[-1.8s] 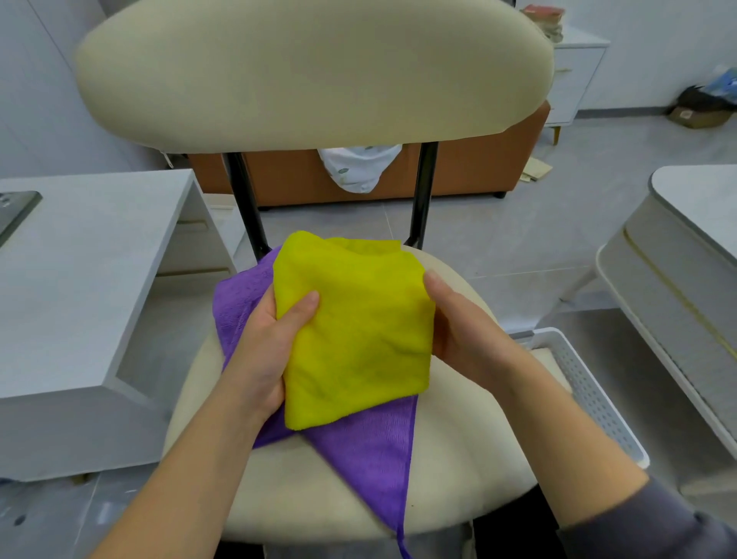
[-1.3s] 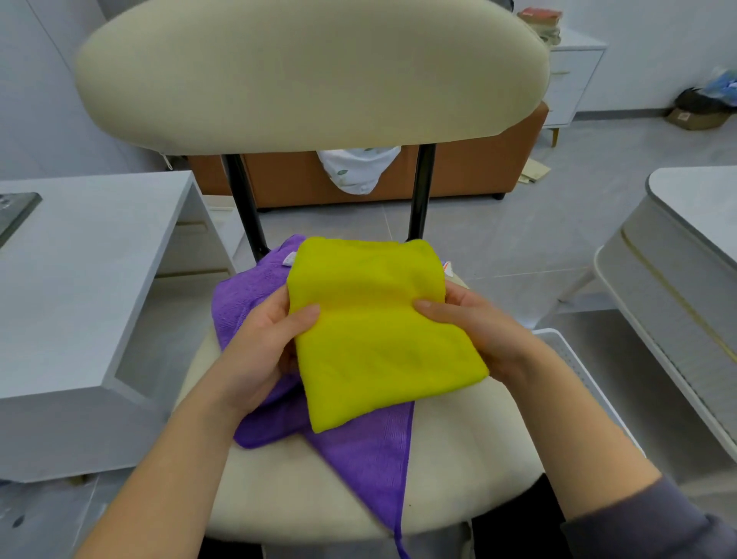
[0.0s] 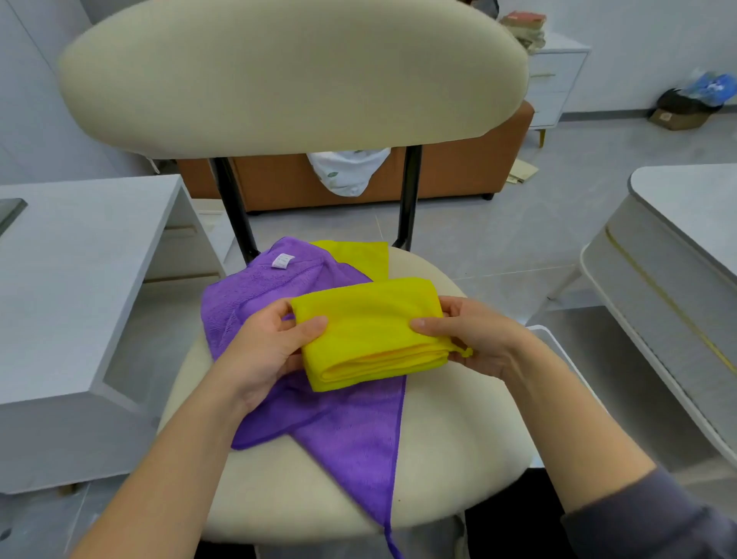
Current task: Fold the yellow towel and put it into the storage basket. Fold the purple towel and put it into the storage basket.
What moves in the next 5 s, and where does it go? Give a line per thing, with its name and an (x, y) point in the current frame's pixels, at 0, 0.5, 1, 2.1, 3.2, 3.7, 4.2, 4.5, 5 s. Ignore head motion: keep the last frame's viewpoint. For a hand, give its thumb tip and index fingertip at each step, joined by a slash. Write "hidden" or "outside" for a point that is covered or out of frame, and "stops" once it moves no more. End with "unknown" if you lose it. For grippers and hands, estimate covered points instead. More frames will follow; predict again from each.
yellow towel: (371, 332) (617, 327) (589, 408) (538, 436) (553, 432) stops
purple towel: (280, 302) (280, 302) (280, 302) (280, 302) (280, 302) (311, 333) (315, 324) (326, 330) (342, 325)
left hand: (326, 320)/(327, 302) (544, 307)/(554, 286) (554, 408)/(547, 405) (531, 435)/(526, 431) (493, 334)/(487, 321) (308, 338)/(294, 303) (295, 329)/(315, 312) (303, 348)/(326, 317) (275, 360)/(294, 350)
right hand: (409, 326)/(400, 310) (641, 334)/(617, 317) (610, 404)/(608, 401) (565, 429)/(555, 420) (537, 324)/(526, 305) (367, 339)/(365, 304) (359, 314)/(360, 249) (372, 321)/(356, 306) (444, 296)/(414, 276)

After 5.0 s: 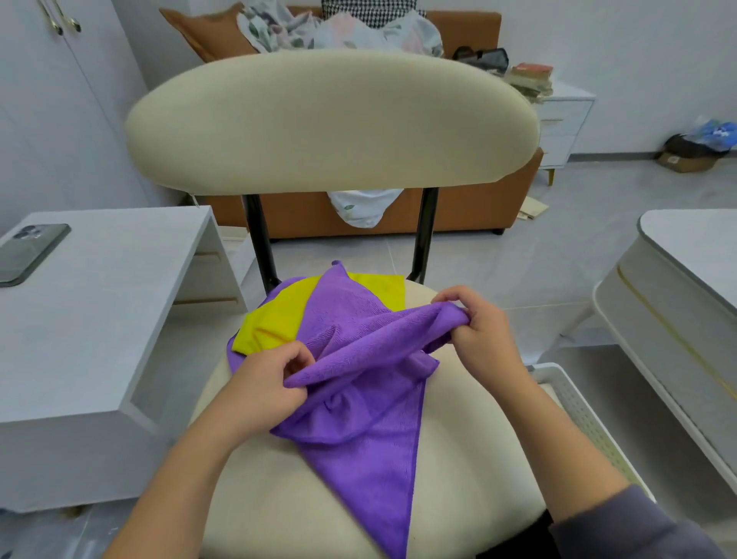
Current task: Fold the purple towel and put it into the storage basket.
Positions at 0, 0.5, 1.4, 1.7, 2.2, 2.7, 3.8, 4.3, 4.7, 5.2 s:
purple towel: (359, 355) (388, 242) (365, 346) (362, 377) (363, 388) (364, 388) (363, 385) (363, 384) (363, 381) (363, 376)
left hand: (295, 387)/(315, 379) (242, 192)/(260, 168) (254, 202)/(274, 188) (248, 302)/(264, 290) (229, 421)/(246, 426) (227, 458)/(264, 467) (295, 525)/(287, 501) (283, 517)/(286, 504) (280, 524)/(277, 518) (250, 489)/(268, 480)
right hand: (459, 331)/(431, 311) (563, 202)/(557, 180) (482, 221)/(471, 211) (476, 304)/(464, 297) (491, 415)/(486, 431) (507, 440)/(483, 462) (446, 507)/(442, 480) (454, 516)/(447, 501) (470, 500)/(444, 480) (494, 473)/(476, 465)

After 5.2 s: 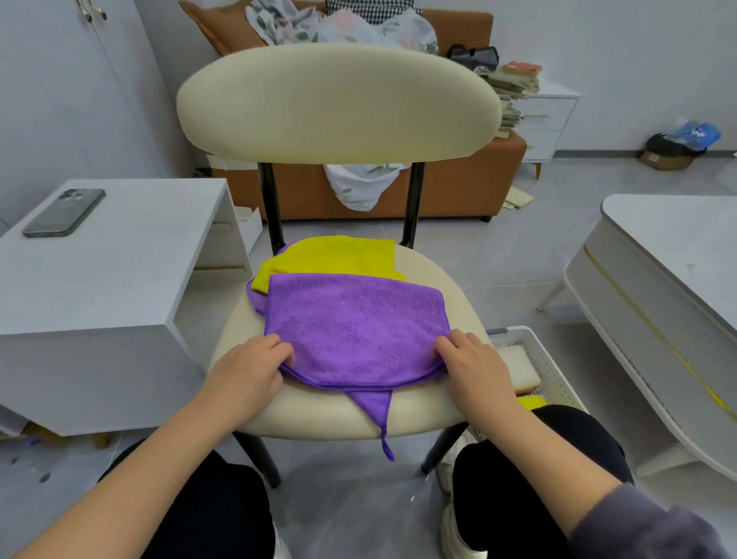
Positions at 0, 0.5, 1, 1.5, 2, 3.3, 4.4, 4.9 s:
purple towel: (357, 331) (367, 284) (365, 307) (357, 321) (366, 329) (355, 321) (389, 266) (427, 159)
left hand: (270, 378)/(285, 371) (245, 250)/(242, 245) (271, 241)/(277, 244) (277, 254)/(277, 265) (295, 273)/(279, 279) (302, 317)/(286, 325) (324, 240)/(328, 229) (335, 30)/(360, 29)
right hand: (455, 367)/(442, 366) (479, 269)/(484, 263) (456, 248)/(457, 243) (432, 266)/(430, 259) (439, 278)/(434, 262) (402, 312)/(407, 286) (407, 246)/(407, 275) (558, 29)/(523, 54)

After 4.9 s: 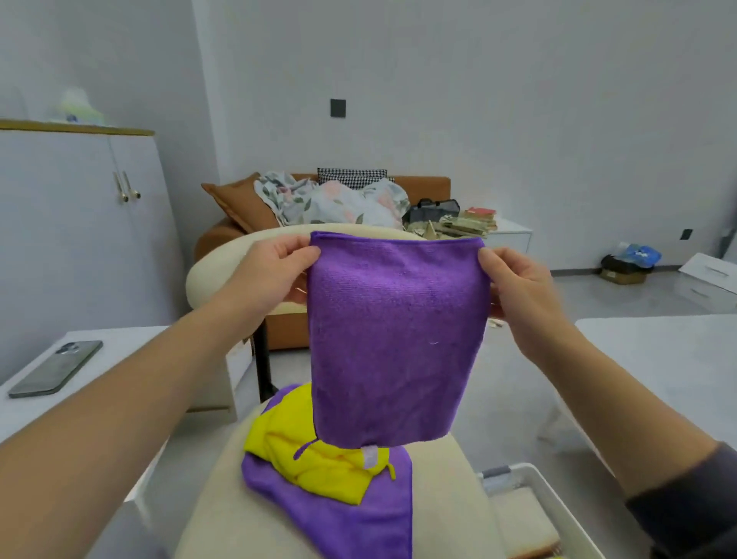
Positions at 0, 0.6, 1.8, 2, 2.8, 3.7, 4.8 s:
purple towel: (394, 337) (348, 304) (344, 442) (343, 442) (336, 439) (343, 442) (340, 418)
left hand: (317, 248)/(335, 248) (274, 270)/(290, 274) (292, 400)/(291, 409) (287, 401)/(285, 409) (291, 449)/(284, 464) (343, 447)/(324, 431) (344, 437)/(349, 431)
right hand: (480, 245)/(459, 258) (425, 291)/(412, 300) (396, 403)/(393, 411) (394, 403)/(391, 411) (374, 436)/(382, 405) (368, 455)/(372, 416) (396, 411)/(389, 395)

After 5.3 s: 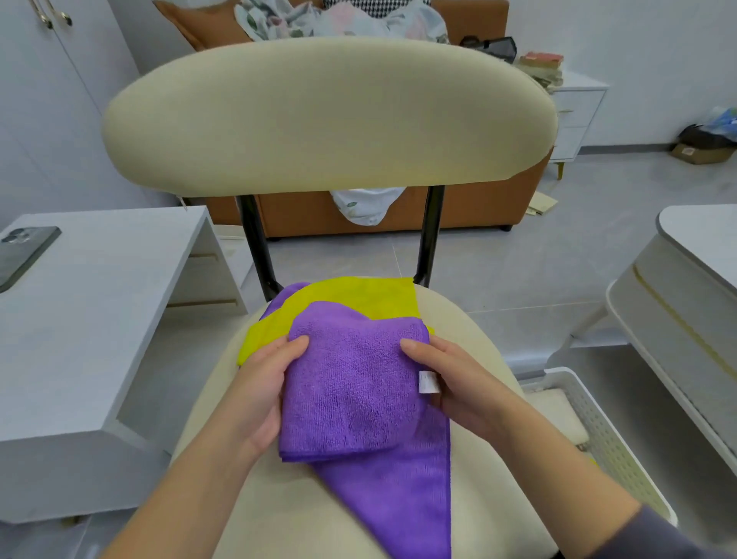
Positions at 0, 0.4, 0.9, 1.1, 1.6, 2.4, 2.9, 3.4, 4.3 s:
purple towel: (352, 383) (367, 384) (360, 372) (368, 358) (367, 365) (387, 363) (354, 360) (364, 378) (378, 377)
left hand: (312, 341)/(326, 332) (329, 348)/(338, 345) (321, 334)/(300, 318) (331, 360)/(323, 303) (331, 361)/(333, 313) (349, 350)/(351, 344) (338, 329)/(337, 313) (336, 323)/(338, 317) (355, 337)/(355, 319)
right hand: (396, 344)/(378, 342) (399, 352)/(387, 346) (408, 332)/(393, 331) (405, 337)/(413, 305) (405, 342)/(422, 304) (415, 334)/(409, 329) (350, 409)/(346, 324) (367, 337)/(362, 324) (397, 326)/(406, 289)

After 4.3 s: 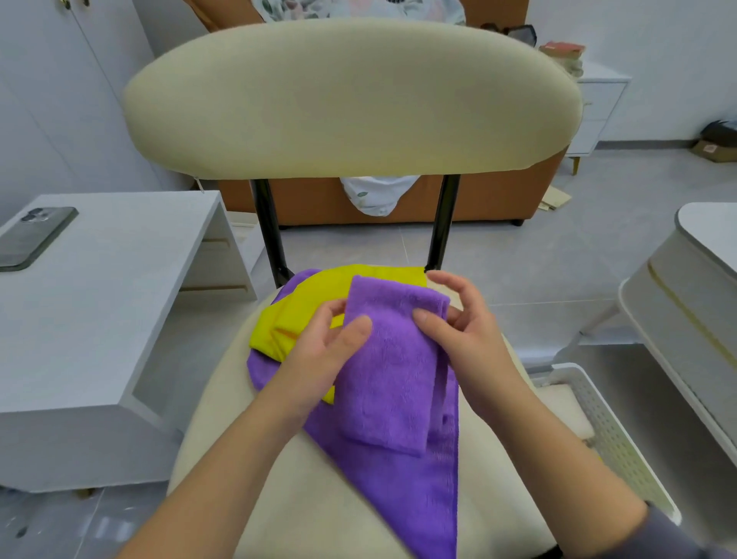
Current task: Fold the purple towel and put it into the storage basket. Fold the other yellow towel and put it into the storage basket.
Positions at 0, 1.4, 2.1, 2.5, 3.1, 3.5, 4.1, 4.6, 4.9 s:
purple towel: (391, 362) (573, 408) (557, 407) (545, 403) (564, 410) stops
yellow towel: (313, 307) (313, 307) (313, 307) (313, 307) (313, 307) (355, 324) (371, 339) (368, 346) (363, 337)
left hand: (370, 322)/(370, 304) (531, 384)/(523, 379) (535, 401)/(535, 389) (534, 421)/(526, 408) (539, 346)/(524, 331) (363, 378)/(349, 346) (302, 299)/(313, 298) (305, 302)/(308, 309) (353, 320)/(343, 332)
right hand: (412, 312)/(422, 276) (601, 412)/(602, 404) (578, 423)/(573, 409) (565, 412)/(555, 391) (590, 355)/(570, 326) (422, 365)/(403, 333) (432, 275)/(423, 279) (426, 296)/(424, 290) (362, 372)/(370, 357)

